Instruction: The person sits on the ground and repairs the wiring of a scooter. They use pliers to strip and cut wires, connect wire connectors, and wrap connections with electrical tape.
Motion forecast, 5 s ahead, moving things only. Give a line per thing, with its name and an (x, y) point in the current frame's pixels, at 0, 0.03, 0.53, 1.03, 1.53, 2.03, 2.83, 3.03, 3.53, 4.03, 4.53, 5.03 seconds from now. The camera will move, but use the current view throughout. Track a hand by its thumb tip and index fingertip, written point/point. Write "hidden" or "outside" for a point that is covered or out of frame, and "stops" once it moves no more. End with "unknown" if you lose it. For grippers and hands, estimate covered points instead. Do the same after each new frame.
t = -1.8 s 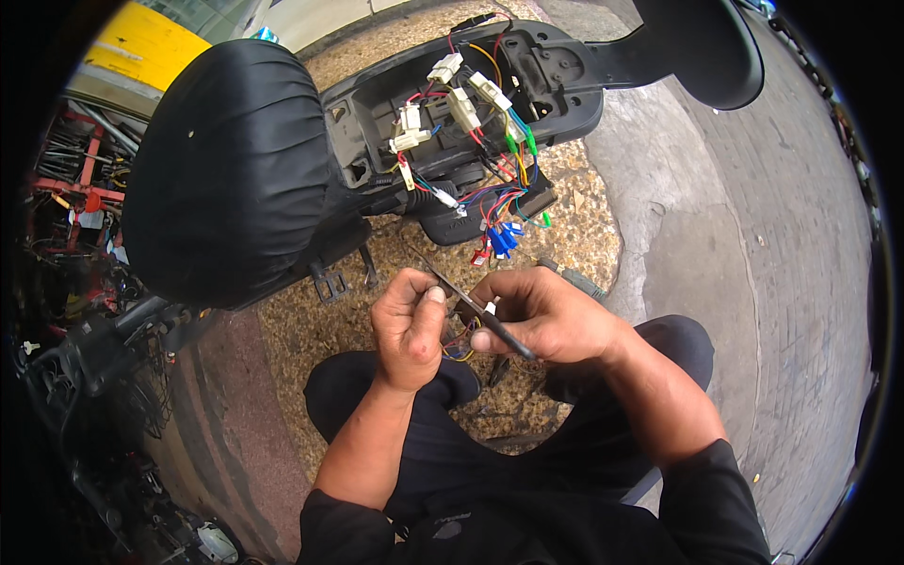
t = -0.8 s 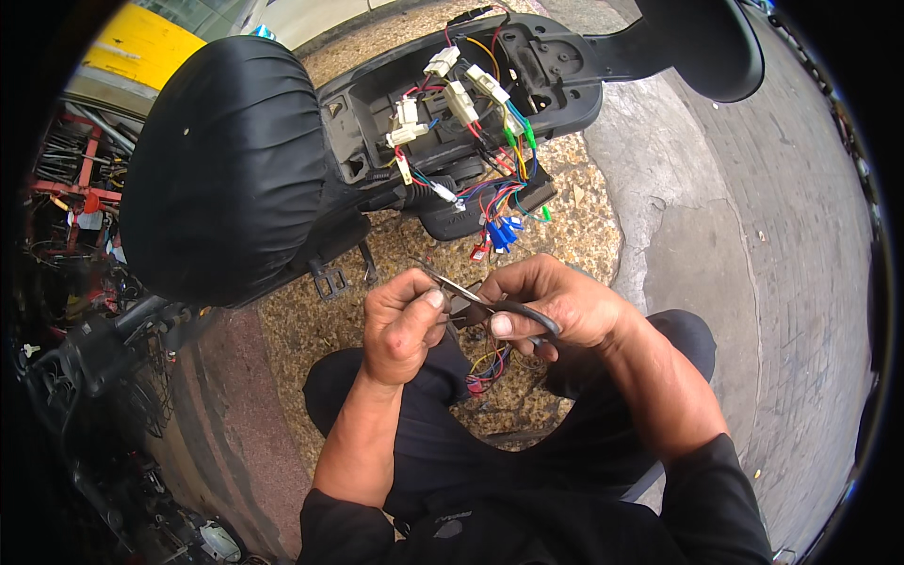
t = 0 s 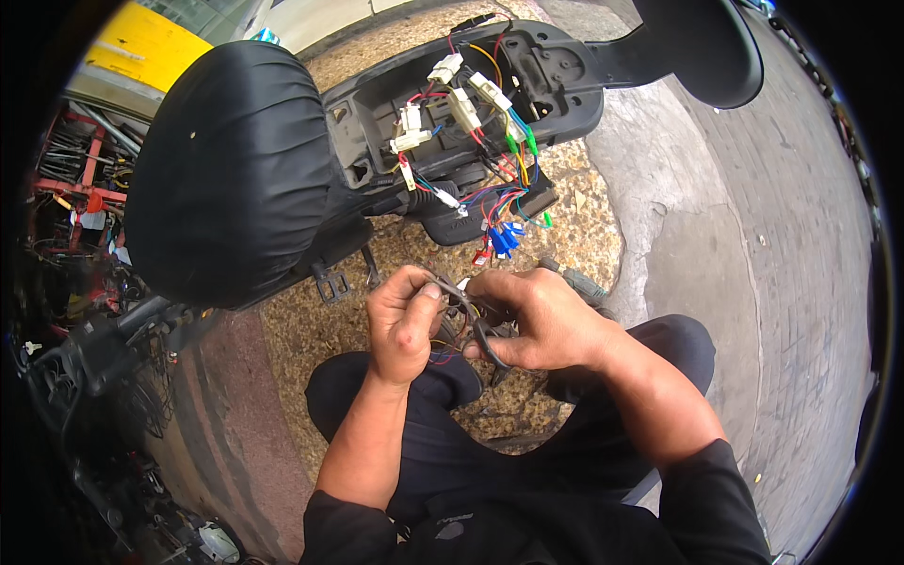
black-handled scissors: (470, 312) (470, 311) (499, 314) (532, 305) (515, 318) hidden hidden hidden hidden hidden hidden hidden
small silver module with coloured wires: (458, 294) (458, 293) (446, 296) (440, 306) (418, 302) (399, 311) (474, 295) (441, 300) (429, 322) (462, 334) (500, 347) (514, 350)
left hand: (432, 287)/(436, 294) (433, 288)/(438, 295) (422, 274)/(430, 289) (413, 273)/(421, 289) (407, 268)/(415, 284) (472, 291)/(471, 301) (569, 301)/(566, 290) (516, 307)/(519, 296) (495, 287)/(490, 292) (477, 296)/(474, 300) (499, 304)/(495, 311) (529, 301)/(526, 314)
right hand: (478, 348)/(478, 298) (479, 351)/(480, 298) (500, 329)/(508, 298) (534, 309)/(544, 296) (512, 328)/(524, 317) (520, 328)/(532, 319) (523, 351)/(532, 346) (512, 356)/(520, 351) (471, 325)/(479, 318) (499, 303)/(493, 289) (516, 313)/(515, 300) (543, 310)/(554, 303)

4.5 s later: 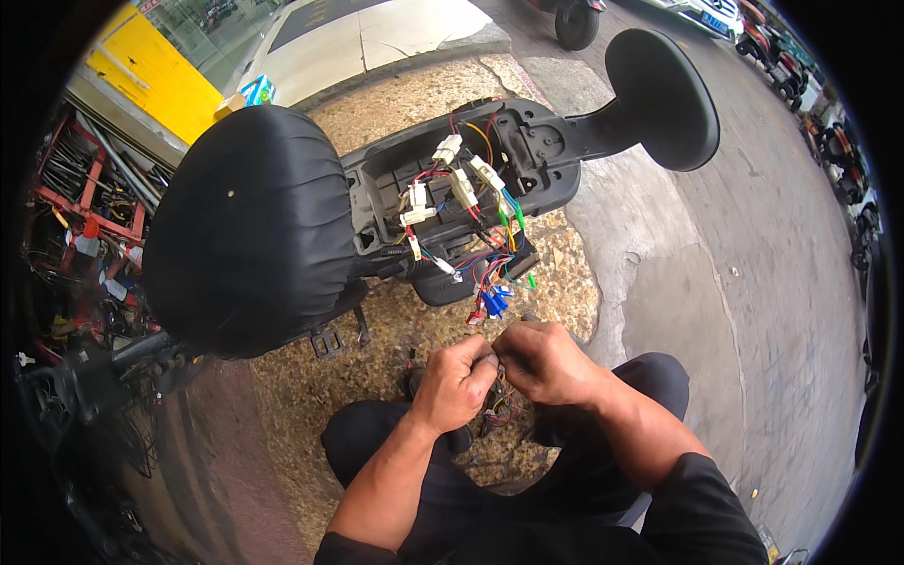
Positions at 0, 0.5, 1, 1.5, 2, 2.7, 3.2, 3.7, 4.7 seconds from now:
small silver module with coloured wires: (494, 395) (501, 401) (503, 396) (522, 346) (509, 344) (498, 336) (548, 380) (497, 356) (504, 329)
left hand: (493, 358)/(489, 365) (519, 354)/(516, 365) (523, 358)/(522, 371) (530, 359)/(527, 372) (514, 354)/(514, 366) (493, 327)/(505, 327) (406, 306)/(416, 280) (370, 316)/(381, 304) (357, 333)/(362, 306)
right hand: (508, 365)/(507, 353) (531, 361)/(541, 355) (540, 364)/(547, 355) (560, 348)/(571, 347) (545, 354)/(533, 330) (553, 354)/(554, 351) (550, 351)/(546, 349) (516, 345)/(518, 344) (504, 381)/(509, 377)

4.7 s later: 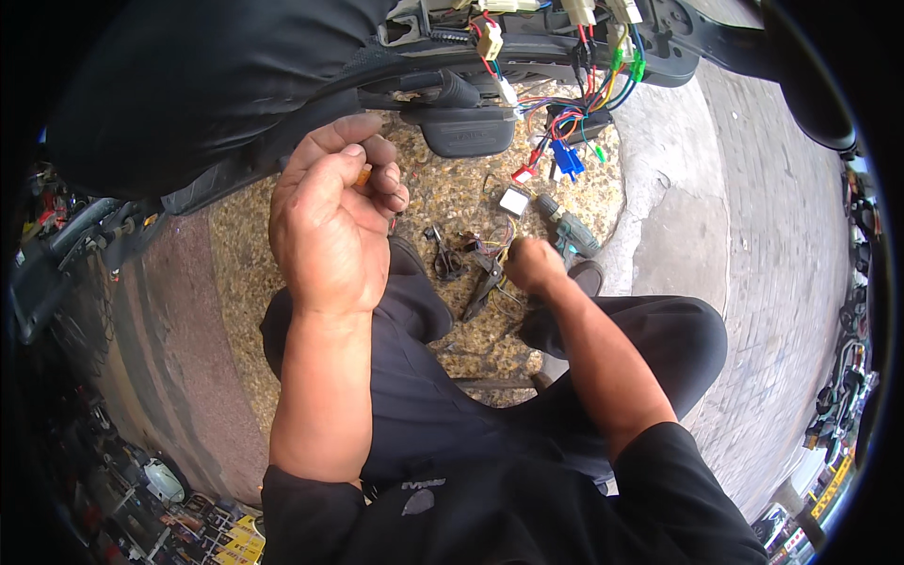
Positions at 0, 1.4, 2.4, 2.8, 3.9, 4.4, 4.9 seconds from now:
black-handled scissors: (444, 256) (442, 254) (463, 264) (478, 271) hidden (560, 209) (581, 245)
wire bundle with blue and red connectors: (565, 158) (565, 158) (565, 158) (535, 158) (535, 154) (547, 155) (559, 154)
small orange connector piece: (363, 177) (346, 209) (451, 184) (462, 180) (489, 171) hidden hidden
left hand: (352, 160)/(370, 119) (323, 207)/(330, 166) (479, 179)/(486, 170) (514, 179)/(502, 157) (497, 151)/(508, 153) (526, 170)/(523, 174) (529, 181)/(518, 180)
right hand: (508, 264)/(512, 261) (447, 285)/(450, 274) (444, 280)/(446, 279) (501, 279)/(501, 266) (525, 237)/(520, 205) (545, 197)/(564, 161) (605, 151)/(592, 157)

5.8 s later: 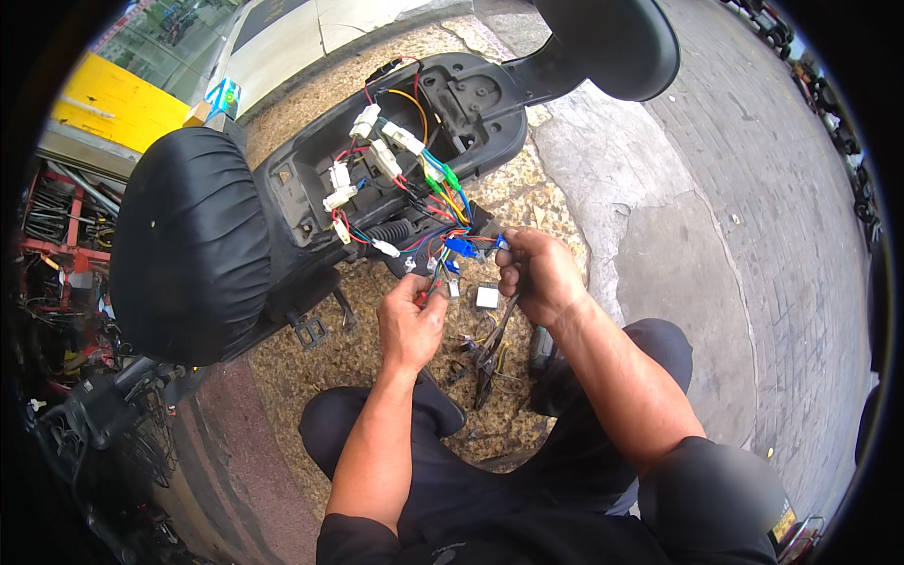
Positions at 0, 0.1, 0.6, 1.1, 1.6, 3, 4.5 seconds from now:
black-handled scissors: (503, 319) (504, 321) (503, 323) (501, 325) hidden (503, 343) hidden
wire bundle with blue and red connectors: (460, 249) (460, 249) (463, 248) (462, 248) (449, 265) (461, 265) (459, 265)
right hand: (511, 232)/(505, 240) (511, 234)/(505, 241) (512, 235)/(503, 241) (510, 234)/(502, 241) (458, 273)/(465, 256) (504, 228)/(495, 250) unknown

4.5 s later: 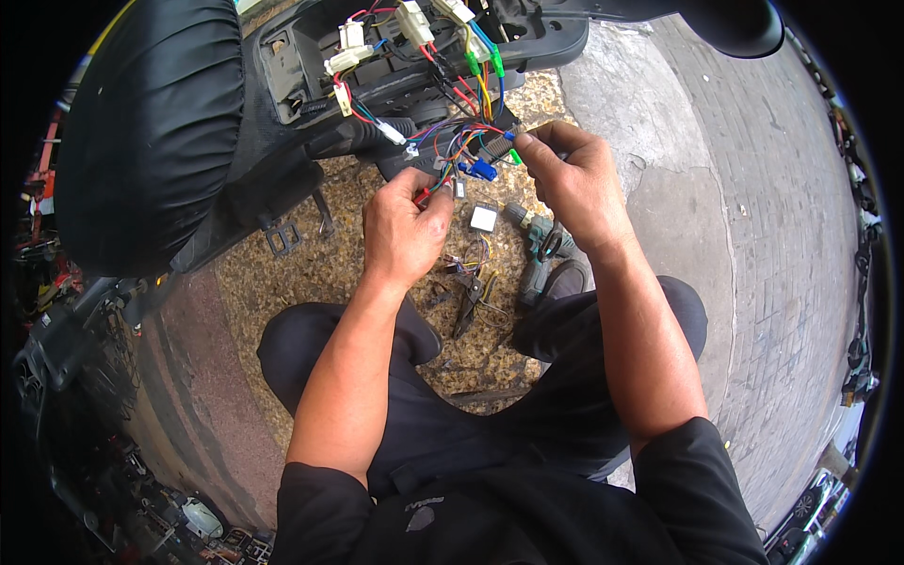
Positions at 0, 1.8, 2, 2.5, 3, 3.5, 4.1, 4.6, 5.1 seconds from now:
black-handled scissors: hidden (484, 229) (479, 230) (456, 227) (470, 237) (486, 164) (524, 126) (513, 130) (518, 124)
left hand: (444, 191)/(436, 194) (499, 262)/(497, 249) (485, 255)/(485, 250) (472, 255)/(463, 266) (465, 259)/(457, 284) (372, 225)/(375, 189) (379, 200)/(383, 180) (400, 187)/(401, 176) (390, 191)/(392, 194)

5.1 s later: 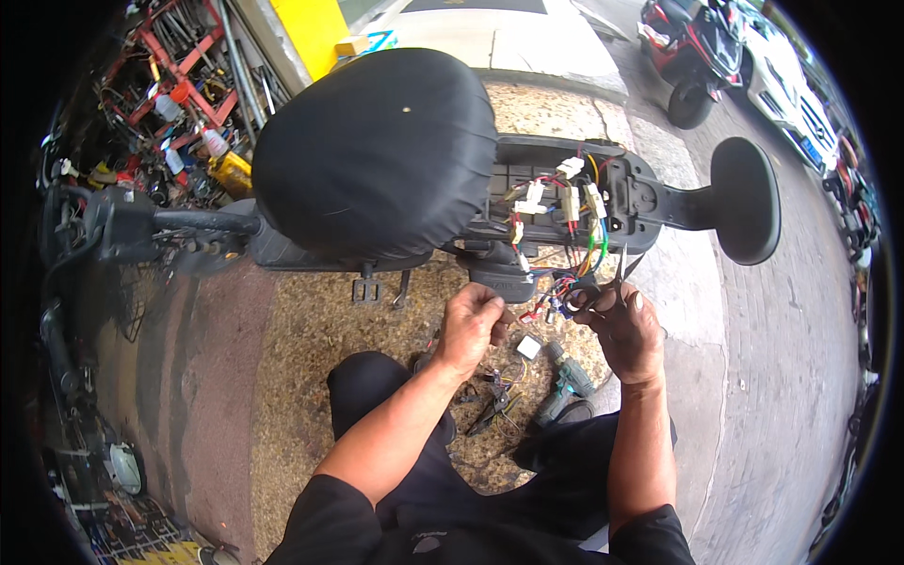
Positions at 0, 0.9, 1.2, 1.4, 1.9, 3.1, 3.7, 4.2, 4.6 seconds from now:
black-handled scissors: (605, 288) (605, 303) (557, 306) (523, 315) (499, 307) (493, 301) (493, 298) (495, 296) (500, 288)
black plug with yellow wires: hidden (489, 237) (480, 244) (476, 248) (475, 250) (476, 253) (471, 244) (473, 245) (478, 236)
left hand: (500, 298)/(500, 301) (486, 233)/(488, 239) (479, 249)/(481, 243) (479, 255)/(481, 246) (470, 256)/(476, 249) (476, 260)/(479, 251) (471, 251)/(471, 234) (478, 255)/(471, 231) (467, 237)/(474, 240)
right hand: (640, 296)/(603, 309) (634, 296)/(579, 296) (556, 331)/(544, 318) (526, 347)/(527, 343) (508, 335)/(507, 332) (497, 326)/(499, 325) (498, 326)/(500, 324) (502, 323)/(492, 293) (504, 314)/(499, 287)

